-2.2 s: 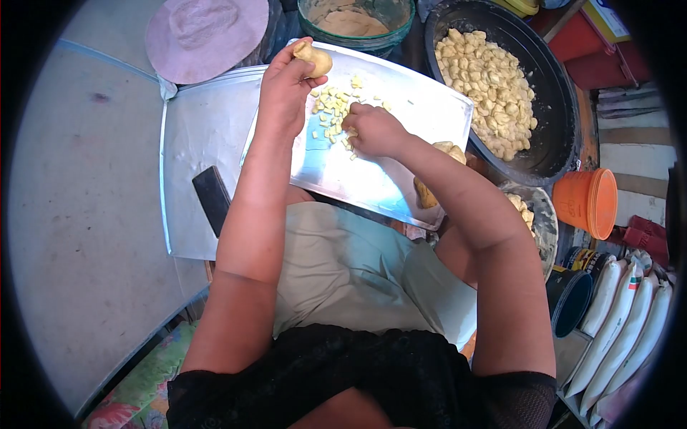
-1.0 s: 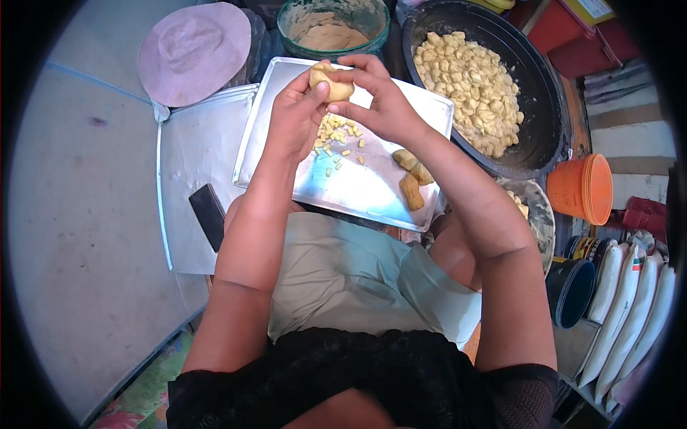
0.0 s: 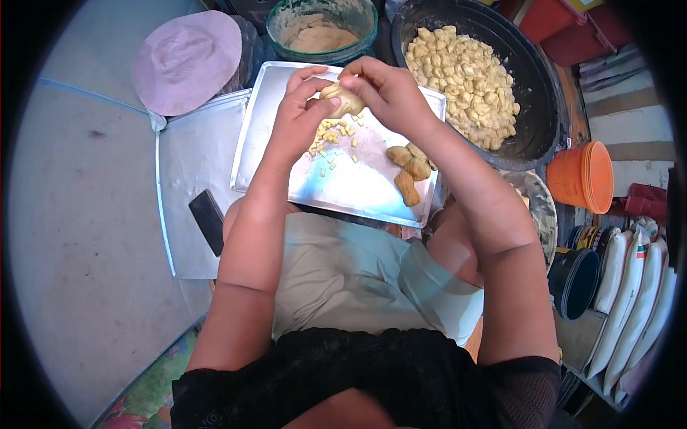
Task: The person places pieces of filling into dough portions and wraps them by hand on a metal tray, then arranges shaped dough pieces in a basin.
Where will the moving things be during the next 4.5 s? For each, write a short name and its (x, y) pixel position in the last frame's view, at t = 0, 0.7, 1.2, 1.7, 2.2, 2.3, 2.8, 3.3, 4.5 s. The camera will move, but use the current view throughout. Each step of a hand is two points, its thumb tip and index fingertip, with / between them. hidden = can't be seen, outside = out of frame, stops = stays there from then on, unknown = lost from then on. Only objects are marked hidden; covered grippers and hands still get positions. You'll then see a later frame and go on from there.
rounded dough portion: hidden (433, 155) (415, 107) (283, 86) (291, 85) (299, 85) (320, 83) (339, 93) hidden
flat dough portion: (416, 151) (416, 151) (416, 151) (416, 151) (416, 151) (416, 151) (416, 151) (416, 151) (367, 111)
lumpy dough portion: (418, 168) (418, 168) (418, 168) (418, 168) (418, 168) (418, 168) (418, 168) (418, 168) (380, 142)
oval dough portion: (399, 156) (399, 156) (399, 156) (399, 156) (399, 156) (399, 156) (399, 156) (399, 156) (365, 149)
left hand: (334, 95)/(334, 84) (370, 142)/(368, 132) (318, 95)/(322, 86) (281, 76)/(282, 73) (294, 80)/(294, 67) (303, 80)/(304, 66) (335, 91)/(331, 65) (329, 87)/(330, 78) (377, 120)/(368, 98)
right hand: (339, 93)/(344, 76) (444, 85)/(447, 60) (423, 103)/(416, 91) (325, 148)/(323, 145) (325, 81)/(329, 70) (323, 81)/(325, 70) (327, 97)/(328, 85) (330, 91)/(330, 79) (369, 110)/(365, 110)

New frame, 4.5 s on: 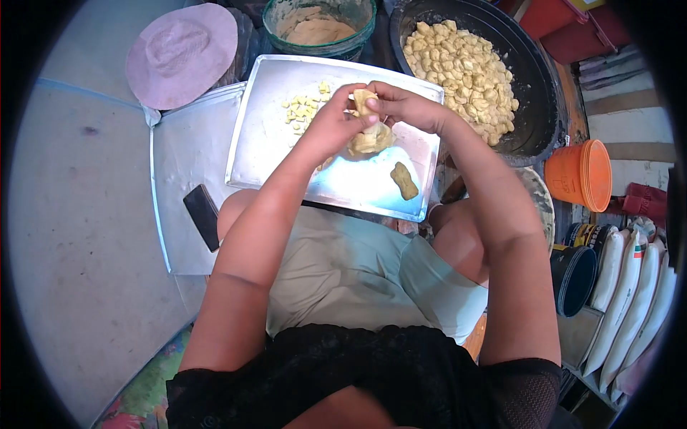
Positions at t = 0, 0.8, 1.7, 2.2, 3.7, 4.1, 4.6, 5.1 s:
flat dough portion: (365, 104) (272, 79) (322, 89) (318, 78) (343, 90) hidden hidden hidden
lumpy dough portion: (378, 135) hidden (397, 141) (397, 141) (397, 141) (397, 141) (354, 110) (288, 83)
oval dough portion: (363, 143) (383, 154) (383, 154) (383, 154) (383, 154) (383, 154) (364, 134) (387, 147)
left hand: (375, 113)/(366, 91) (258, 72)/(262, 65) (303, 72)/(318, 74) (298, 66)/(309, 69) (324, 78)/(330, 79) (332, 84)/(328, 84) (360, 119)/(351, 95) (273, 71)/(277, 61)
right hand: (368, 103)/(362, 103) (350, 133)/(350, 127) (321, 87)/(329, 66) (325, 90)/(323, 66) (335, 100)/(333, 86) (403, 114)/(392, 86) (357, 125)/(351, 105) (386, 150)/(377, 141)

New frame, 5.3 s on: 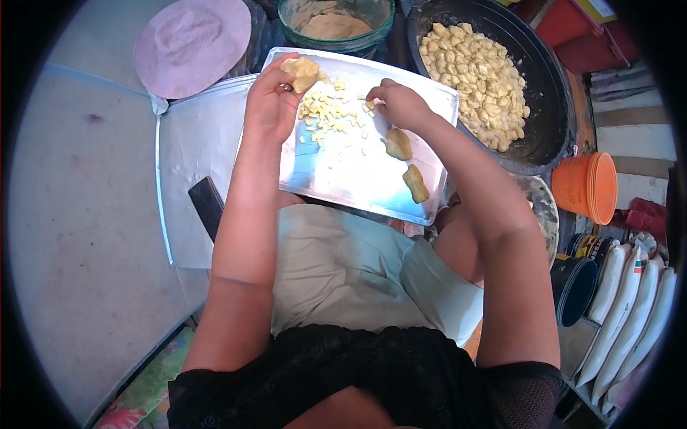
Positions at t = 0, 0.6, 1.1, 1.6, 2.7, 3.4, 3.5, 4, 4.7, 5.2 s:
lumpy dough portion: (302, 73) (324, 75) (326, 90) (344, 91) (408, 62) hidden hidden hidden hidden hidden
oval dough portion: (398, 144) (398, 144) (398, 144) (398, 144) (398, 144) (358, 101) (342, 91) (310, 78) (322, 69) (355, 85)
small yellow filling cube: (370, 104) (353, 54) hidden hidden hidden hidden hidden hidden hidden hidden
left hand: (287, 70)/(295, 54) (325, 79)/(318, 64) (313, 66)/(327, 61) (338, 91)/(329, 52) (338, 70)/(350, 81) (358, 96)/(359, 90) (346, 90)/(344, 78) (305, 73)/(301, 62) (319, 69)/(321, 58) (347, 85)/(352, 68)
right hand: (379, 111)/(372, 105) (355, 55)/(354, 47) (337, 111)/(331, 79) (354, 88)/(356, 70) (409, 58)/(417, 42) (359, 87)/(362, 87) (355, 75)/(357, 81) (343, 121)/(343, 111) (329, 87)/(328, 70) (357, 95)/(353, 69)

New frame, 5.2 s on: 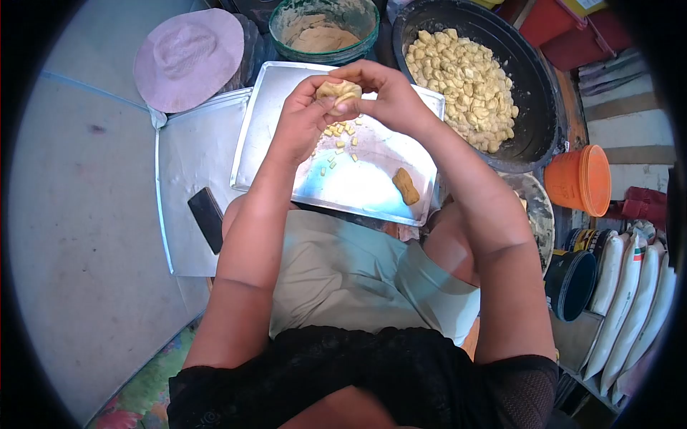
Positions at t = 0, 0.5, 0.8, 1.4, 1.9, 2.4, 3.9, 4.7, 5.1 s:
oval dough portion: (339, 93) (343, 90) (349, 99) (422, 82) hidden hidden hidden hidden hidden
oblong dough portion: (406, 187) (406, 187) (406, 187) (406, 189) (339, 114) (302, 86) (349, 91) hidden hidden
left hand: (332, 94)/(336, 78) (333, 85)/(337, 87) (337, 88)/(346, 94) (405, 199)/(415, 189) (337, 118)/(339, 101) (304, 85)/(306, 67) (318, 89)/(334, 102) (547, 243)/(540, 227) (531, 235)/(523, 219)
right hand: (342, 102)/(338, 79) (340, 97)/(338, 78) (346, 87)/(345, 80) (414, 86)/(412, 72) (341, 142)/(330, 139) (347, 75)/(349, 68) (349, 95)/(346, 74) (487, 269)/(499, 271) (492, 259)/(479, 259)

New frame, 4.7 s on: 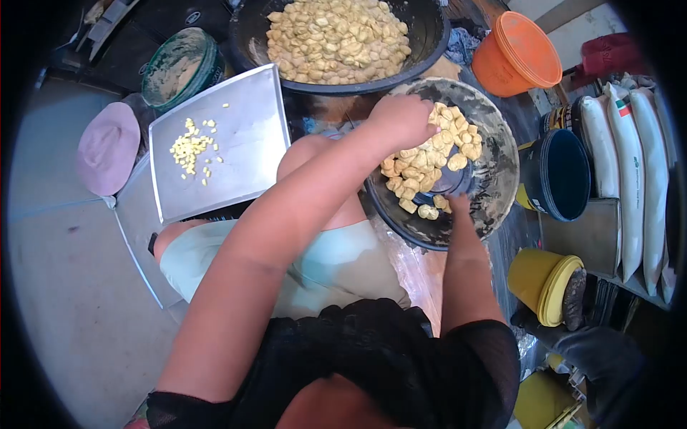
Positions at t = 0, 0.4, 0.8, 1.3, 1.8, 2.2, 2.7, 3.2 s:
large clump of dough pieces: (424, 156) (424, 156) (425, 139) (428, 137) (423, 138) (439, 161) (457, 144) (116, 168)
left hand: (432, 131)/(416, 118) (416, 134)/(404, 122) (420, 137)/(411, 121) (421, 140)/(411, 125) (417, 140)/(408, 125) (415, 142)/(405, 126) (433, 118)/(436, 132) (113, 93)/(136, 69)
right hand: (445, 196)/(463, 192) (446, 183)/(435, 189) (435, 153)/(423, 157) (439, 153)/(423, 147) (429, 145)/(420, 140) (460, 177)/(447, 160) (525, 145)/(485, 98) (181, 68)/(166, 86)

